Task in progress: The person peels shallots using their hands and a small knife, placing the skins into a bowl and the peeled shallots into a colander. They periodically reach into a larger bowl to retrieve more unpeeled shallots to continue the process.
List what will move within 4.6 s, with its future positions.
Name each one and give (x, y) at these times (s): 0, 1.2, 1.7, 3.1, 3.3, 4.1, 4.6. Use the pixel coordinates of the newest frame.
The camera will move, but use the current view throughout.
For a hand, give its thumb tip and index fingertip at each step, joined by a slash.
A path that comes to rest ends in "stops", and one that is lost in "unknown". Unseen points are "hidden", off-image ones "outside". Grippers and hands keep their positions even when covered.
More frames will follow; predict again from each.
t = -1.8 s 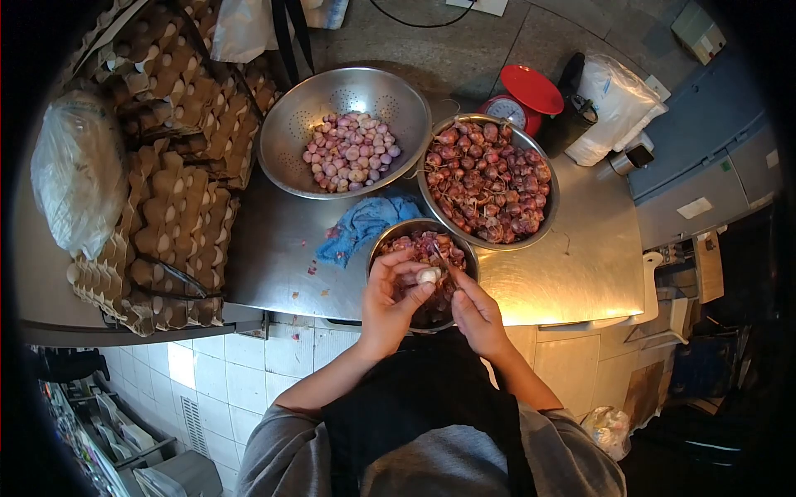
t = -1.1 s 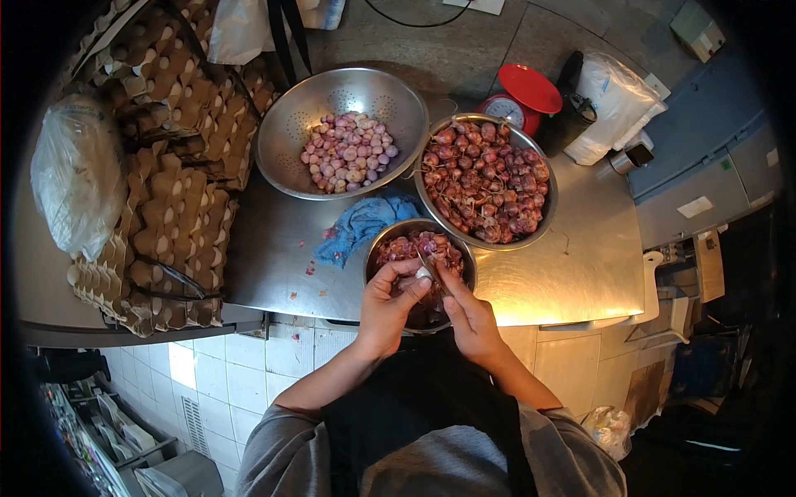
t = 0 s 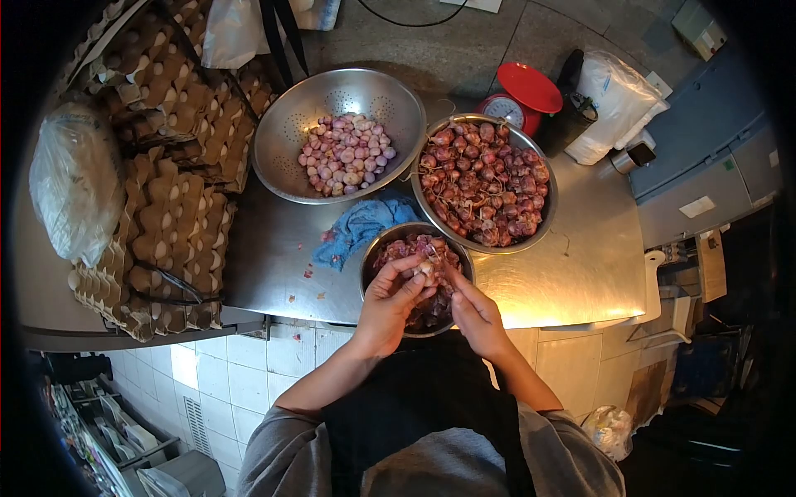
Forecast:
small knife: (440, 268) (447, 253) (426, 270) (437, 271) (451, 266) (464, 260) (441, 270)
pale shallot: (424, 271) (419, 275) (417, 276) (427, 283) stops
left hand: (420, 278)/(421, 258) (408, 278)/(414, 260) (420, 289)/(412, 268) (423, 293)/(413, 280) (426, 295)/(415, 279) (423, 288)/(420, 272) (430, 292)/(420, 271)
right hand: (453, 298)/(448, 270) (456, 292)/(455, 261) (444, 306)/(440, 277) (450, 309)/(444, 282) (459, 302)/(452, 276) (467, 299)/(464, 270) (453, 306)/(451, 275)

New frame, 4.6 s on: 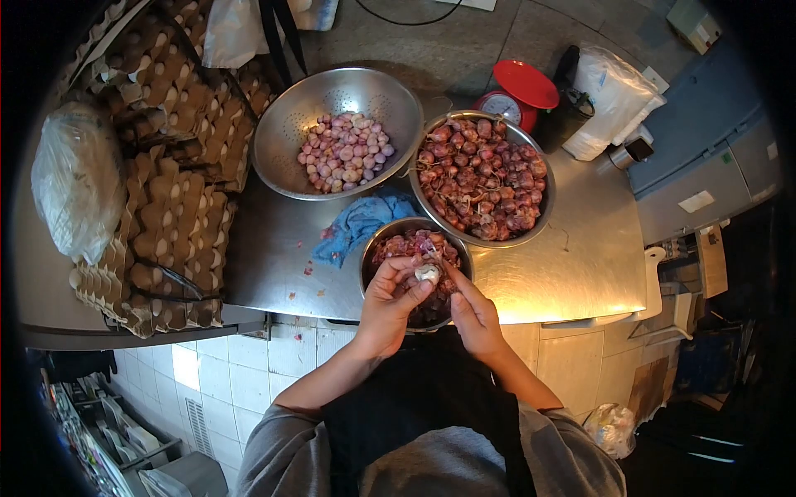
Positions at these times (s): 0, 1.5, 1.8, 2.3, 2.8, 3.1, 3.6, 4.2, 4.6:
small knife: (439, 263) (439, 268) (456, 251) (425, 272) (451, 259) (427, 269) (445, 254) (453, 268) (479, 264)
left hand: (429, 284)/(418, 263) (425, 288)/(415, 267) (413, 281)/(423, 262) (415, 282)/(421, 263) (413, 276)/(427, 260) (421, 279)/(428, 261) (425, 274)/(428, 253) (457, 137)/(460, 124) (498, 165)/(502, 154)
right hand: (452, 299)/(450, 268) (450, 301)/(444, 275) (464, 283)/(460, 255) (445, 305)/(444, 270) (458, 292)/(454, 263) (449, 302)/(448, 267) (460, 290)/(455, 261) (473, 305)/(458, 282) (502, 296)/(485, 275)

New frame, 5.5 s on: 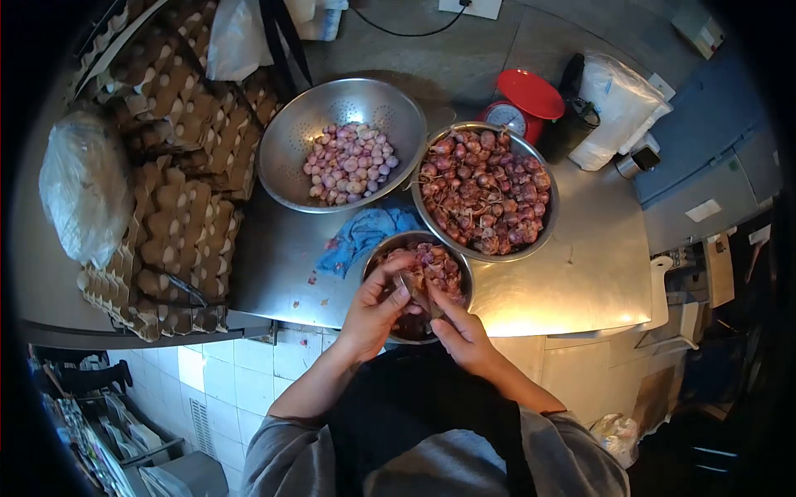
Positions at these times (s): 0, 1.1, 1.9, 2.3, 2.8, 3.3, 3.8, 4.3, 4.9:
small knife: (415, 291) (451, 267) (458, 265) (438, 283) (434, 292) (429, 291) (430, 287) (432, 284) (512, 221)
reddish-purple shallot: (408, 281) (440, 287) (426, 293) (415, 294) (424, 297) (424, 300) (425, 297) (423, 295) (416, 288)
left hand: (406, 287)/(409, 263) (385, 281)/(388, 271) (421, 298)/(420, 274) (403, 290)/(408, 269) (425, 308)/(419, 283) (431, 315)/(415, 291) (431, 313)/(417, 289) (431, 302)/(417, 275) (406, 282)/(419, 266)
right hand: (435, 324)/(432, 286) (454, 295)/(453, 279) (475, 292)/(464, 284) (453, 320)/(444, 290) (444, 326)/(447, 286) (447, 325)/(439, 285) (442, 319)/(443, 280) (449, 313)/(444, 287) (516, 246)/(514, 225)

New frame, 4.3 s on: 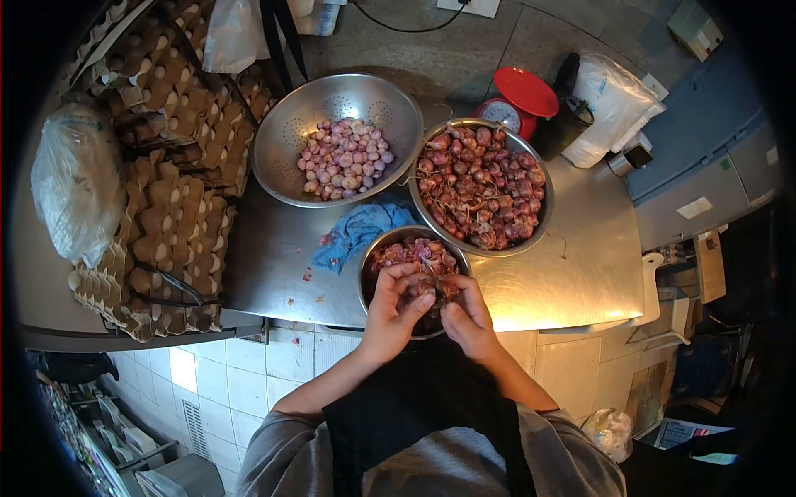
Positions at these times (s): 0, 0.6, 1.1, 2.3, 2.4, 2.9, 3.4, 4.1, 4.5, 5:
small knife: (433, 278) (511, 216) (422, 297) (443, 266) (447, 254) (433, 283) (427, 276) (436, 264) (442, 262) (459, 258)
reddish-purple shallot: (424, 290) (417, 283) (408, 291) (425, 295) (426, 295) (415, 281) (414, 275) (414, 274) (414, 279) (413, 272)
left hand: (432, 296)/(418, 269) (407, 276)/(419, 260) (410, 289)/(410, 275) (427, 301)/(422, 266) (425, 301)/(421, 266) (415, 286)/(407, 269) (420, 292)/(398, 267) (418, 291)/(400, 264) (411, 283)/(408, 265) (402, 275)/(412, 255)
right hand: (450, 306)/(444, 281) (515, 240)/(512, 219) (440, 324)/(440, 285) (455, 288)/(450, 276) (457, 280)/(453, 260) (447, 314)/(436, 279) (441, 307)/(437, 276) (449, 296)/(440, 275) (453, 290)/(446, 269) (463, 285)/(459, 257)

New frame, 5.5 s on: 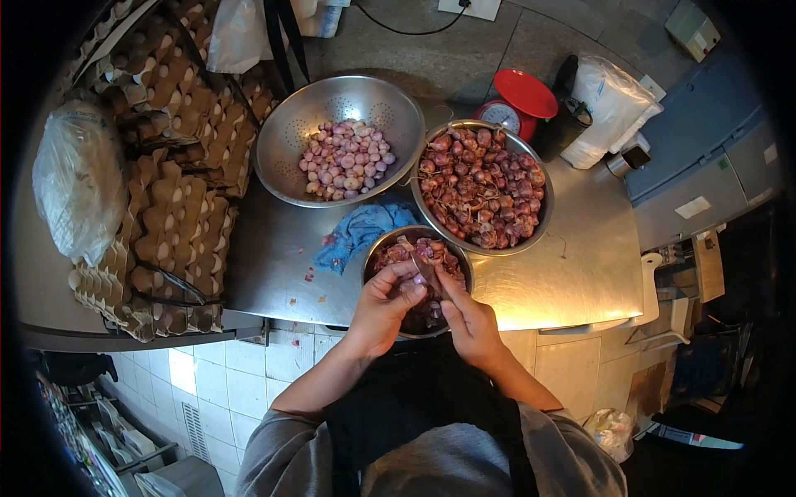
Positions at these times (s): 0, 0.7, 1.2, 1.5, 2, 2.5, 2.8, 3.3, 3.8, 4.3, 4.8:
small knife: (425, 275) (437, 268) (446, 279) (438, 278) (437, 278) (458, 257) (435, 267) (436, 263) (450, 263) (445, 270) (444, 267)
left hand: (419, 289)/(420, 264) (431, 297)/(418, 269) (430, 302)/(411, 271) (427, 304)/(409, 282) (438, 303)/(423, 274) (423, 294)/(419, 268) (419, 283)/(413, 263) (426, 289)/(412, 264) (418, 279)/(424, 263) (419, 288)/(422, 268) (415, 280)/(426, 265)
right hand: (445, 305)/(444, 270) (451, 303)/(446, 274) (462, 306)/(445, 281) (454, 313)/(439, 284) (451, 309)/(444, 279) (466, 290)/(462, 261) (453, 308)/(442, 278) (454, 299)/(452, 270) (456, 298)/(454, 268) (454, 299)/(450, 274) (456, 304)/(448, 278)

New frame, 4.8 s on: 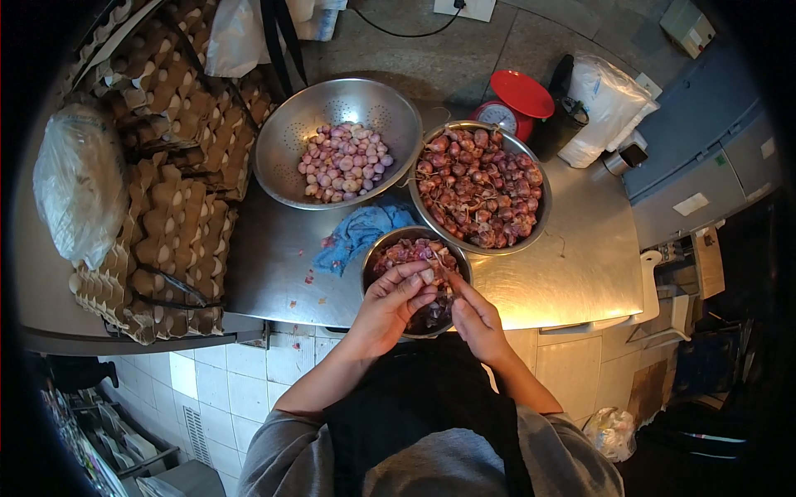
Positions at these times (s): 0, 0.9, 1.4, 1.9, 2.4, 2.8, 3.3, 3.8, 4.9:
small knife: (443, 267) (453, 270) (463, 272) (487, 279) (442, 274) (432, 283) (448, 263) (481, 237) (426, 279)
reddish-purple shallot: (427, 276) (373, 187) hidden hidden hidden hidden hidden hidden hidden
reddish-purple shallot: hidden hidden hidden (484, 190) (426, 280) (424, 292) (436, 287) (424, 289) (429, 295)
left hand: (413, 279)/(424, 265) (365, 191)/(364, 169) (477, 184)/(482, 176) (486, 199)/(494, 184) (434, 293)/(425, 267) (433, 305)/(419, 276) (436, 301)/(428, 276) (421, 288)/(420, 269) (428, 299)/(425, 290)
right hand: (455, 303)/(447, 278) (463, 296)/(454, 270) (480, 311)/(469, 283) (499, 302)/(485, 278) (454, 301)/(444, 267) (444, 307)/(435, 281) (461, 289)/(450, 276) (494, 260)/(483, 250) (443, 309)/(440, 285)

